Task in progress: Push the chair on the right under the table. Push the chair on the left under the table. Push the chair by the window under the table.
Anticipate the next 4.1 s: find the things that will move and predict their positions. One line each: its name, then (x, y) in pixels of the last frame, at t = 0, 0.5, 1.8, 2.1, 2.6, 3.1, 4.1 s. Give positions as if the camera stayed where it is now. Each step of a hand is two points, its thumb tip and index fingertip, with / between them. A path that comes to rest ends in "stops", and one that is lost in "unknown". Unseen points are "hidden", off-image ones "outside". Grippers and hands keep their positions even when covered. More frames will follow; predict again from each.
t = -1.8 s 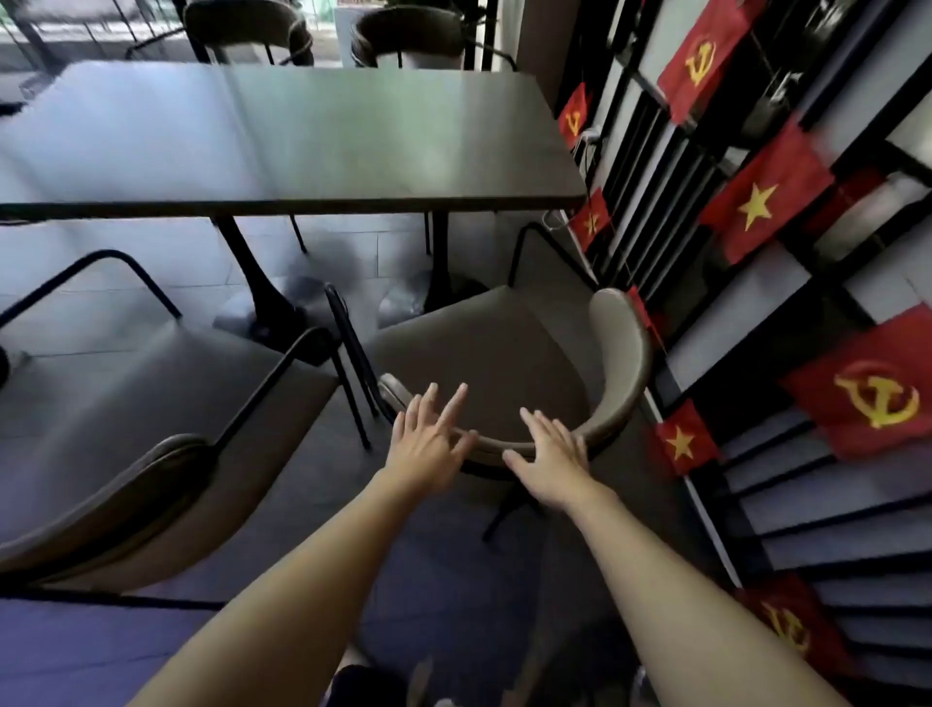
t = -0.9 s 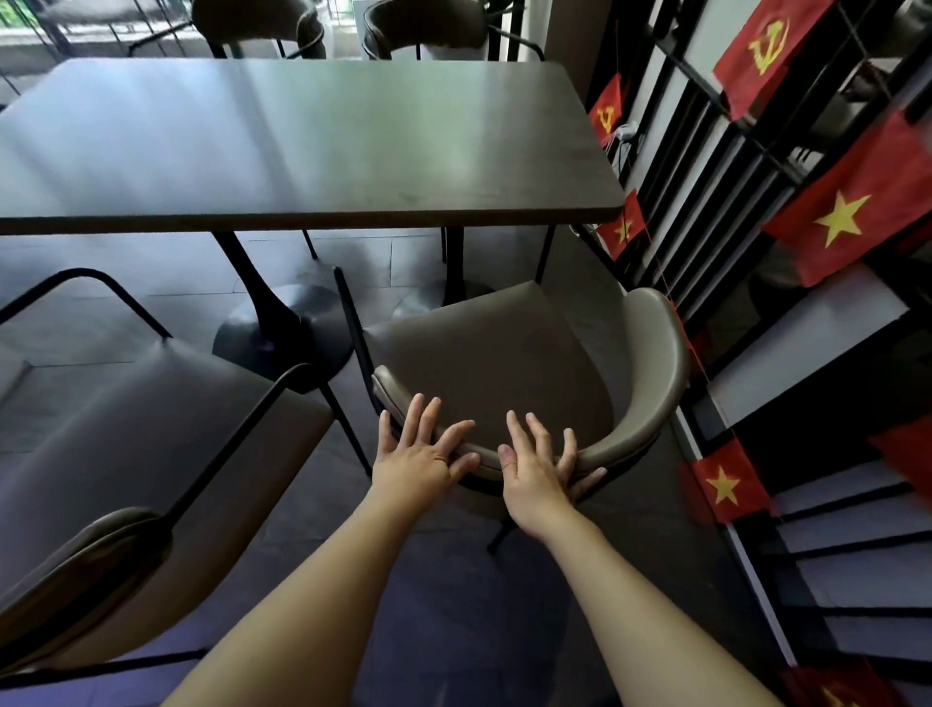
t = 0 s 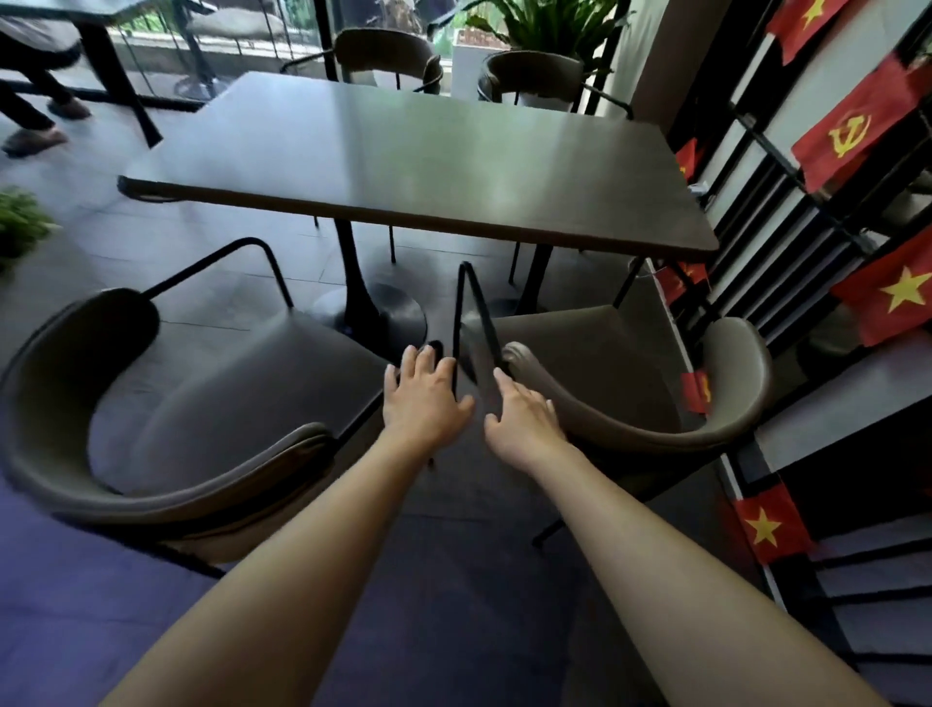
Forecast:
left hand: (471, 389)/(450, 349) (128, 507)/(127, 455) (33, 244)/(36, 210) outside (42, 40)/(59, 30) outside outside
right hand: (489, 410)/(501, 363) (161, 535)/(169, 464) (64, 252)/(97, 213) (0, 144)/(46, 117) (69, 41)/(103, 24) outside outside

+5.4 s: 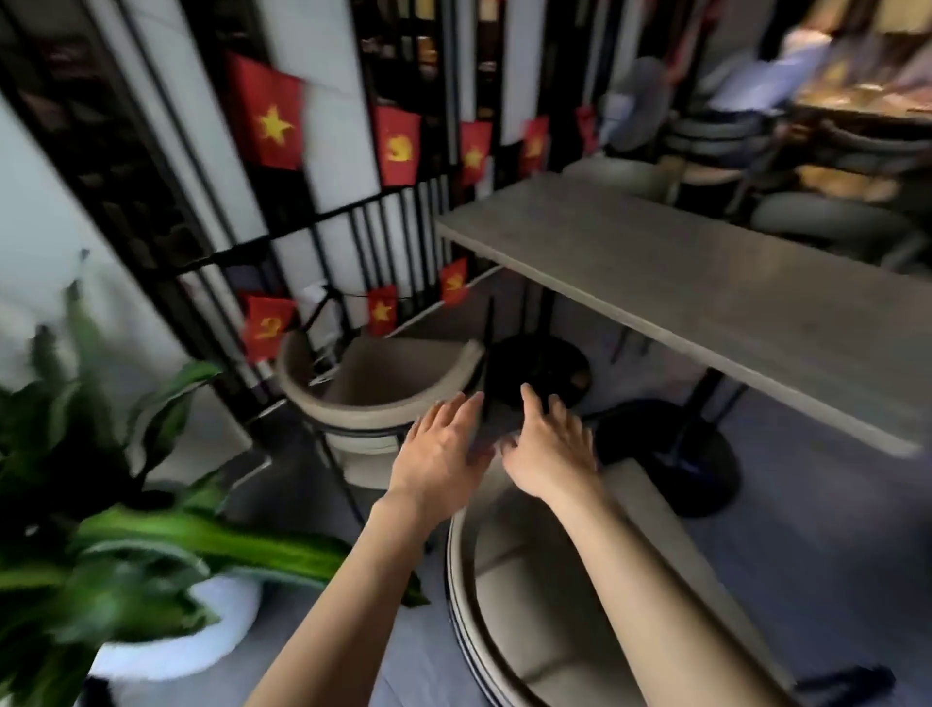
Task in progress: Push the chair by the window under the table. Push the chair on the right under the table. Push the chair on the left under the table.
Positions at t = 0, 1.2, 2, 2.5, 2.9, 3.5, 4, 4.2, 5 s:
grey padded armchair: (386, 386) (386, 386) (386, 386) (386, 386) (386, 386) (386, 386) (399, 351) (401, 355) (414, 348)
left hand: (493, 444)/(478, 384) (514, 574)/(528, 542) (542, 509)/(558, 465) (386, 415)/(394, 370) (304, 405)/(326, 380) (359, 380)/(371, 356) (366, 382)/(377, 366) (369, 378)/(378, 369) (341, 347)/(356, 340)
right hand: (504, 435)/(530, 379) (497, 584)/(546, 558) (532, 528)/(562, 508) (382, 424)/(406, 389) (337, 417)/(354, 388) (385, 390)/(398, 358) (408, 384)/(419, 362) (418, 384)/(424, 368) (359, 360)/(382, 357)

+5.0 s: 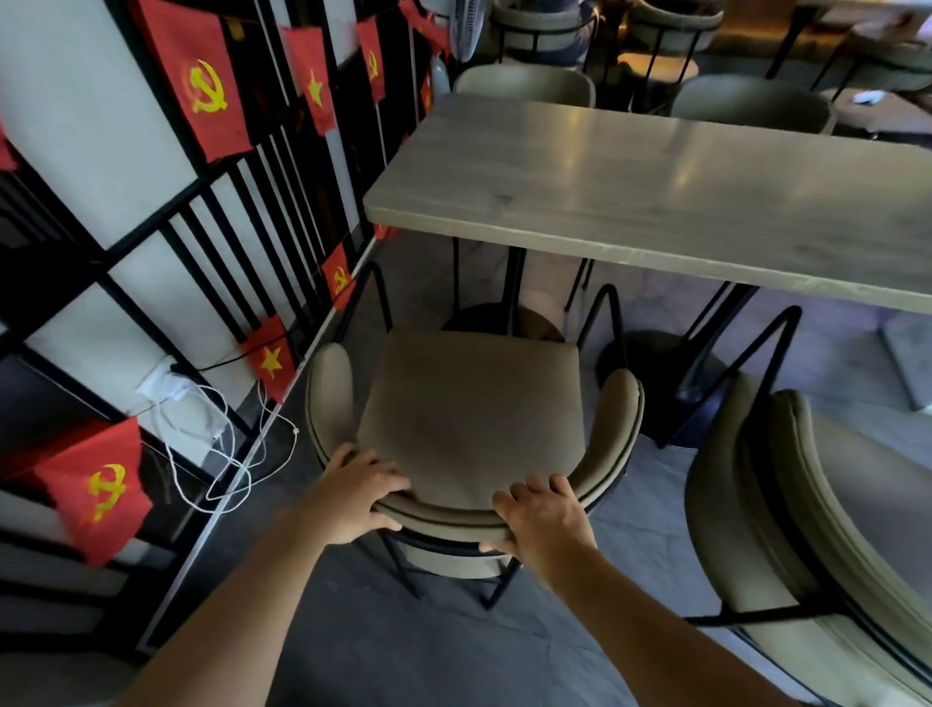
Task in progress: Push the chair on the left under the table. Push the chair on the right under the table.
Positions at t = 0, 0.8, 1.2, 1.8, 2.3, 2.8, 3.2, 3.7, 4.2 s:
grey padded armchair: (830, 532) (830, 532) (830, 532) (830, 532) (830, 532) (830, 532) (840, 527) (788, 494) (784, 466)
grey padded armchair: (473, 430) (473, 378) (468, 376) (471, 386) (451, 392) stops
left hand: (405, 516)/(415, 481) (388, 425)/(401, 398) (428, 441)/(424, 415) (436, 448)/(432, 419) (580, 469)/(579, 395) (901, 642)/outside (913, 665)/(903, 622) outside/(902, 599) outside/(899, 550)
right hand: (484, 535)/(502, 499) (448, 449)/(470, 423) (452, 453)/(464, 421) (466, 459)/(474, 430) (605, 457)/(617, 397) outside outside outside outside

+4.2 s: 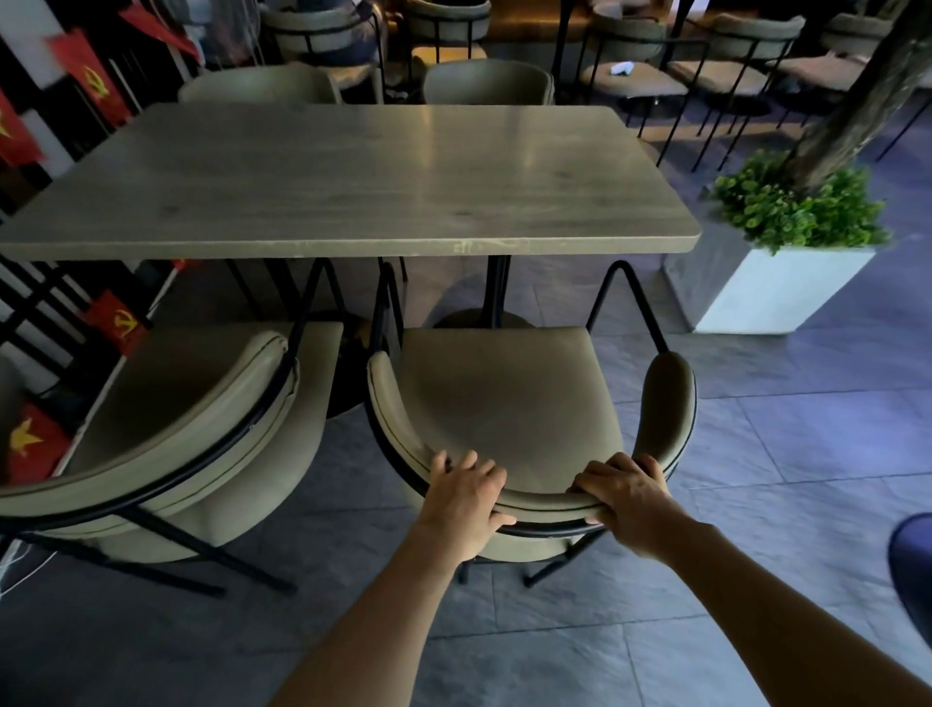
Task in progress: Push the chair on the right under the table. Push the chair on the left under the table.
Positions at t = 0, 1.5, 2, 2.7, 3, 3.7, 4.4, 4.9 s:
grey padded armchair: (517, 415) (537, 345) stops
left hand: (513, 508)/(493, 480) (678, 165)/(649, 149) (733, 97)/(699, 83) (618, 59)/(595, 52) (575, 35)/(552, 28) (477, 4)/outside (494, 23)/(491, 22) (510, 60)/(512, 78)
right hand: (580, 501)/(562, 478) (695, 182)/(694, 150) (774, 84)/(762, 61) (620, 35)/(607, 23) (582, 18)/(567, 7) outside (487, 23)/(472, 25) (502, 64)/(490, 78)

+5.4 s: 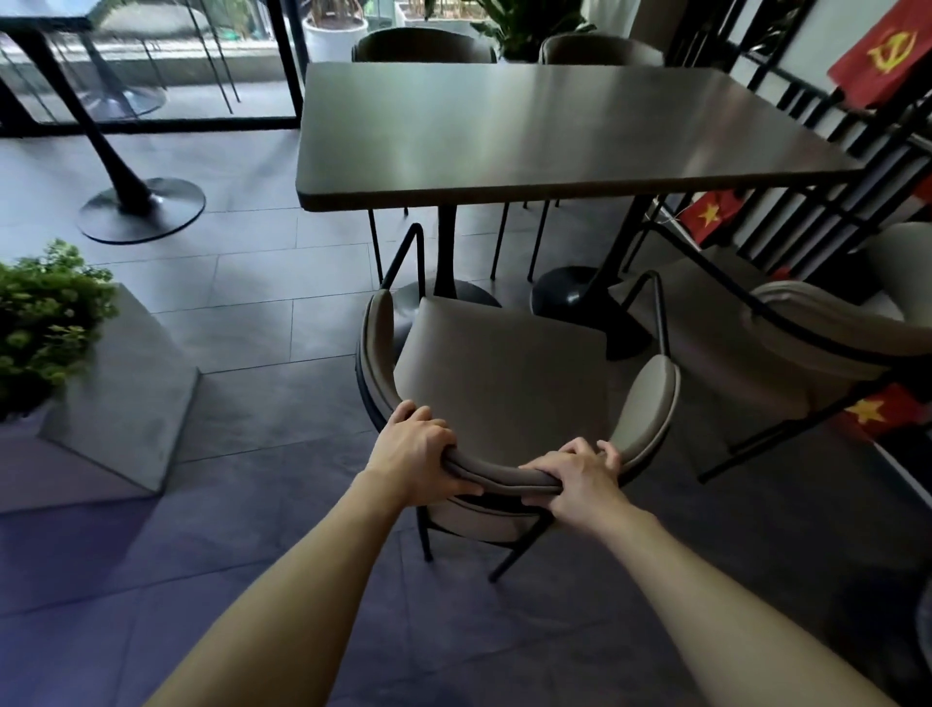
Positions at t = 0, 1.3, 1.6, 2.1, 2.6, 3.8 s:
grey padded armchair: (794, 328) (794, 328) (794, 328) (794, 328) (794, 328) (750, 298)
grey padded armchair: (510, 394) (466, 346) (443, 359) stops
left hand: (485, 486)/(452, 455) (538, 364)/(507, 367) (622, 268)/(599, 261) (823, 220)/(792, 213) outside/(915, 309) (825, 326)/(808, 314)
right hand: (525, 487)/(513, 465) (548, 371)/(537, 337) (613, 290)/(611, 263) (823, 222)/(819, 199) outside (876, 326)/(854, 316)

